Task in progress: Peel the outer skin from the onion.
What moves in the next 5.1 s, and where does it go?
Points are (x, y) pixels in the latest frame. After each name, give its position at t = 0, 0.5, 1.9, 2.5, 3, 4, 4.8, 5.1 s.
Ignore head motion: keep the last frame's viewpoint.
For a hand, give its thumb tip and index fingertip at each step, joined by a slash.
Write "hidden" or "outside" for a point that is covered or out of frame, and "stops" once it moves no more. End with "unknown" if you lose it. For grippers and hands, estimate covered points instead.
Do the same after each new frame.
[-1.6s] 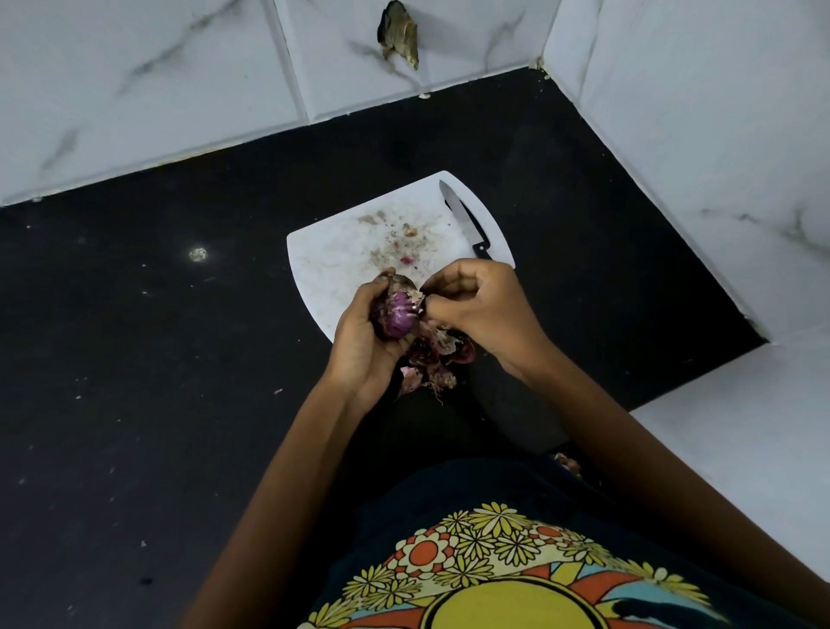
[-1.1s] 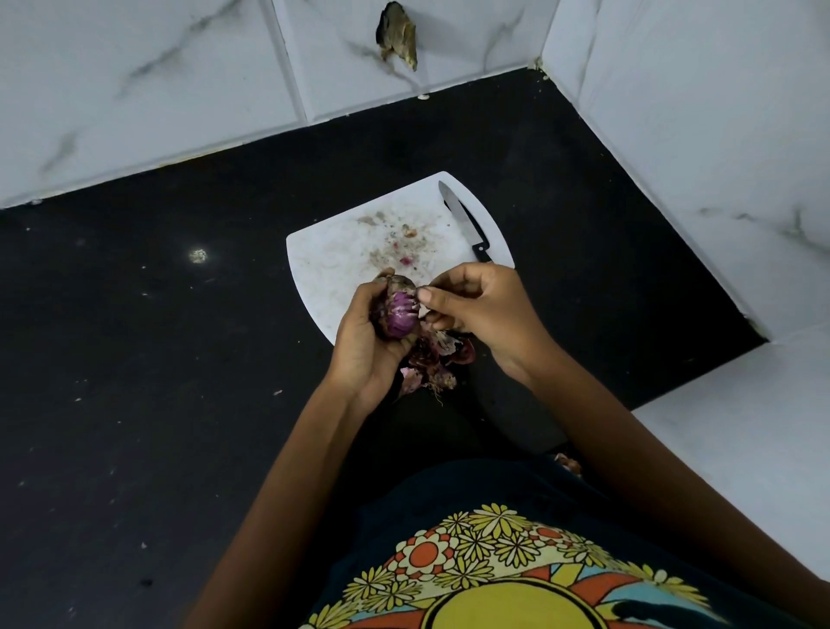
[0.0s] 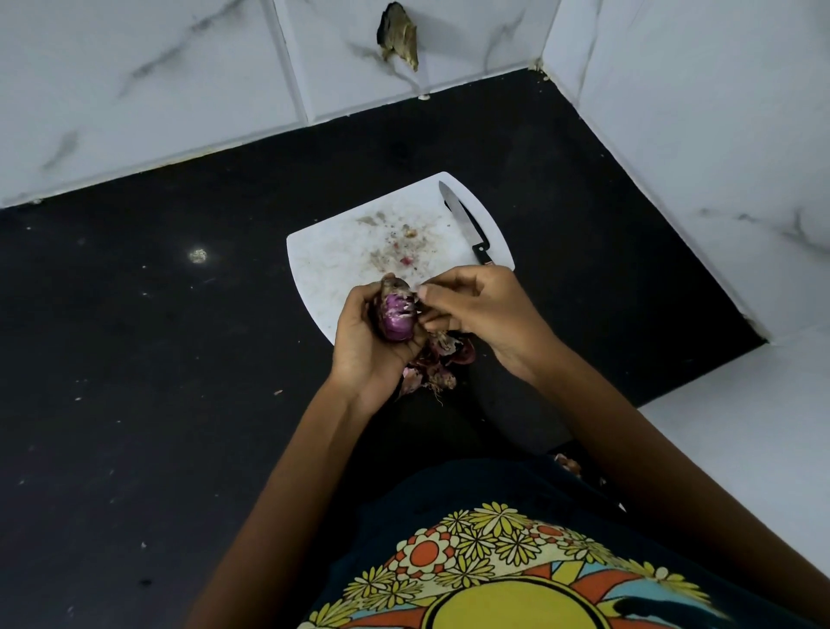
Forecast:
left hand: (388, 282)/(406, 286) (396, 287)/(414, 293) (407, 284)/(411, 269) (386, 291)/(411, 279) (403, 284)/(406, 267) (399, 281)/(413, 283) (396, 280)/(409, 288) (395, 279)/(422, 289)
right hand: (420, 296)/(418, 293) (448, 295)/(428, 296) (436, 304)/(434, 291) (452, 313)/(449, 307) (420, 307)/(422, 284) (424, 299)/(424, 290) (415, 314)/(422, 300) (421, 305)/(421, 300)

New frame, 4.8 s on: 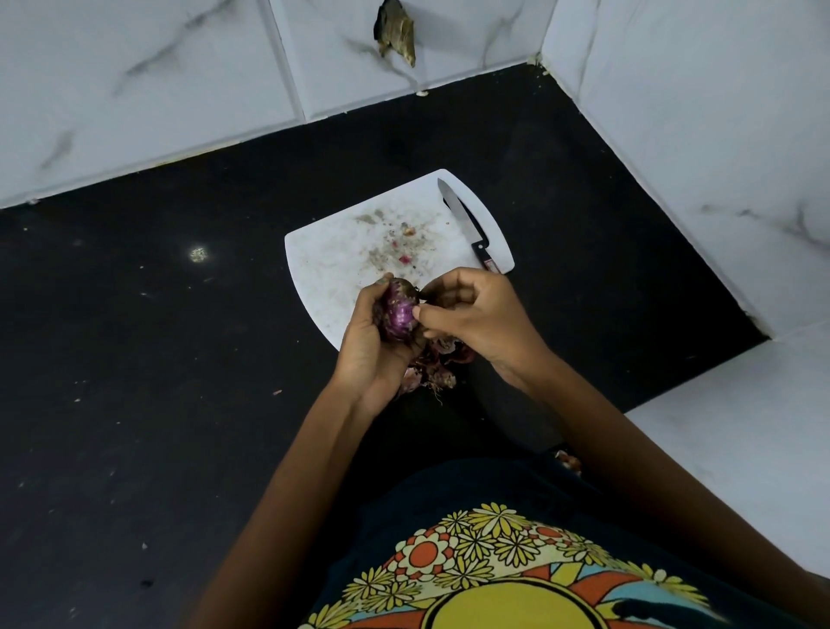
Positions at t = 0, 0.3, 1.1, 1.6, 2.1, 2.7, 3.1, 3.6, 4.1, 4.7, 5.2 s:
left hand: (394, 279)/(408, 287) (393, 278)/(420, 288) (382, 280)/(425, 293) (384, 284)/(430, 298) (388, 285)/(432, 302) (385, 283)/(429, 301) (401, 282)/(405, 282) (394, 281)/(408, 286) (384, 277)/(425, 295) (373, 282)/(431, 290) (378, 290)/(410, 310)
right hand: (413, 314)/(421, 299) (419, 304)/(420, 299) (393, 311)/(416, 295) (390, 313)/(410, 301) (405, 307)/(411, 302) (426, 309)/(416, 304) (406, 313)/(419, 297) (418, 307)/(420, 303) (420, 311)/(416, 302) (378, 319)/(399, 295) (430, 309)/(419, 307)

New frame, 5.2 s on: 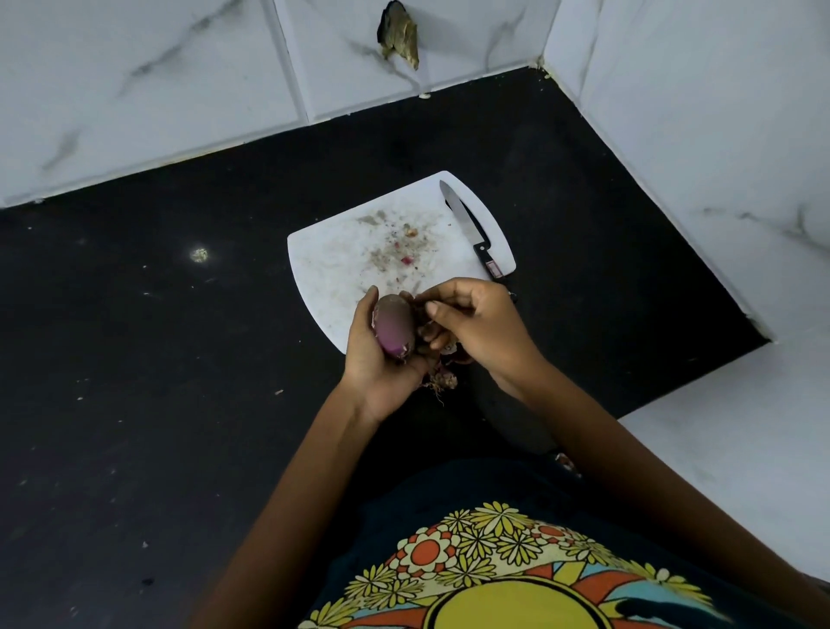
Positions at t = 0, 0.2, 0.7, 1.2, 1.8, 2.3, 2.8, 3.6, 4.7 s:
right hand: (433, 310)/(421, 308) (442, 298)/(438, 329) (380, 354)/(388, 323) (394, 352)/(392, 316) (400, 351)/(405, 329) (415, 334)/(407, 329) (414, 338)/(410, 332) (417, 339)/(416, 332) (407, 337)/(412, 316)

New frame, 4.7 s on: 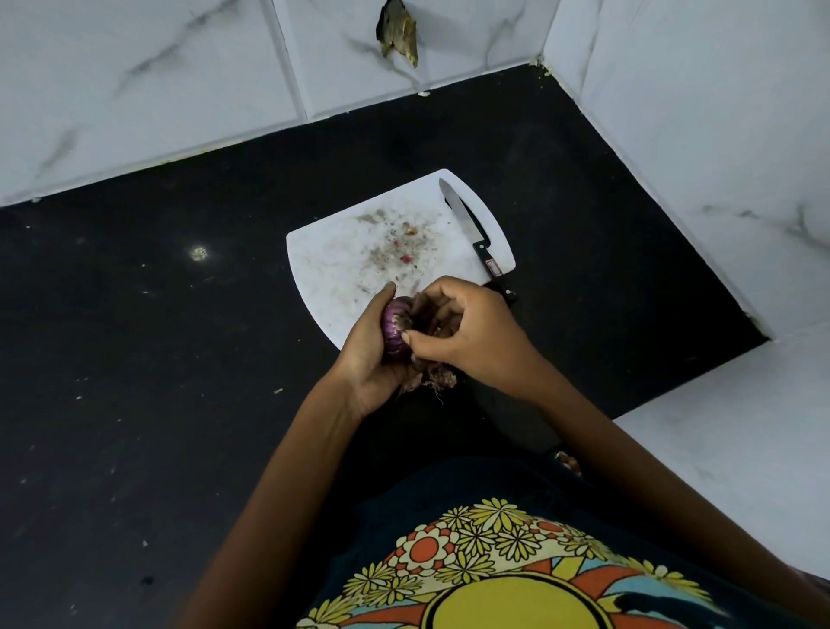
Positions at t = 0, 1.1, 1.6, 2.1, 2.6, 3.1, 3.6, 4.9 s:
left hand: (400, 288)/(441, 312) (406, 293)/(441, 317) (407, 291)/(444, 306) (403, 300)/(430, 314) (404, 296)/(427, 319) (403, 295)/(431, 313) (396, 297)/(429, 302) (383, 283)/(419, 291)
right hand: (407, 335)/(411, 314) (417, 326)/(418, 317) (424, 320)/(425, 314) (429, 321)/(427, 311) (421, 320)/(417, 313) (421, 324)/(418, 313) (410, 332)/(414, 328) (453, 303)/(450, 321)

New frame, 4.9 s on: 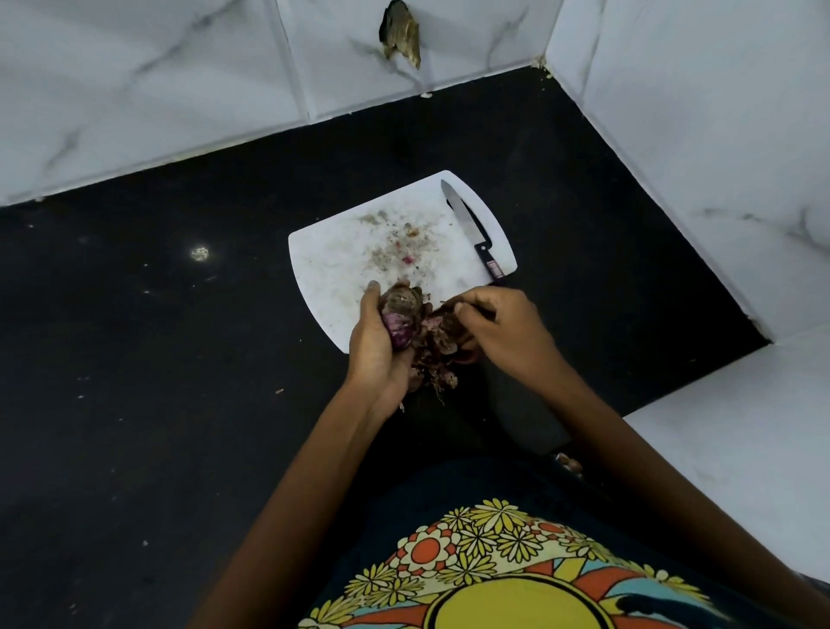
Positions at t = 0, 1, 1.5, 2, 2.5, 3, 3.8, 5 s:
red onion: (401, 316) (421, 320) (422, 321) (424, 320) (414, 320) (421, 321) (411, 324) (419, 325)
left hand: (385, 283)/(420, 292) (414, 286)/(431, 278) (412, 288)/(431, 287) (414, 287)/(432, 285) (379, 277)/(433, 292) (394, 277)/(426, 292) (394, 282)/(427, 300) (410, 290)/(427, 297)
right hand: (454, 304)/(451, 322) (422, 327)/(434, 307) (447, 297)/(440, 305) (442, 318)/(439, 310) (446, 308)/(442, 300) (423, 334)/(424, 304) (417, 332)/(423, 311) (467, 296)/(462, 303)

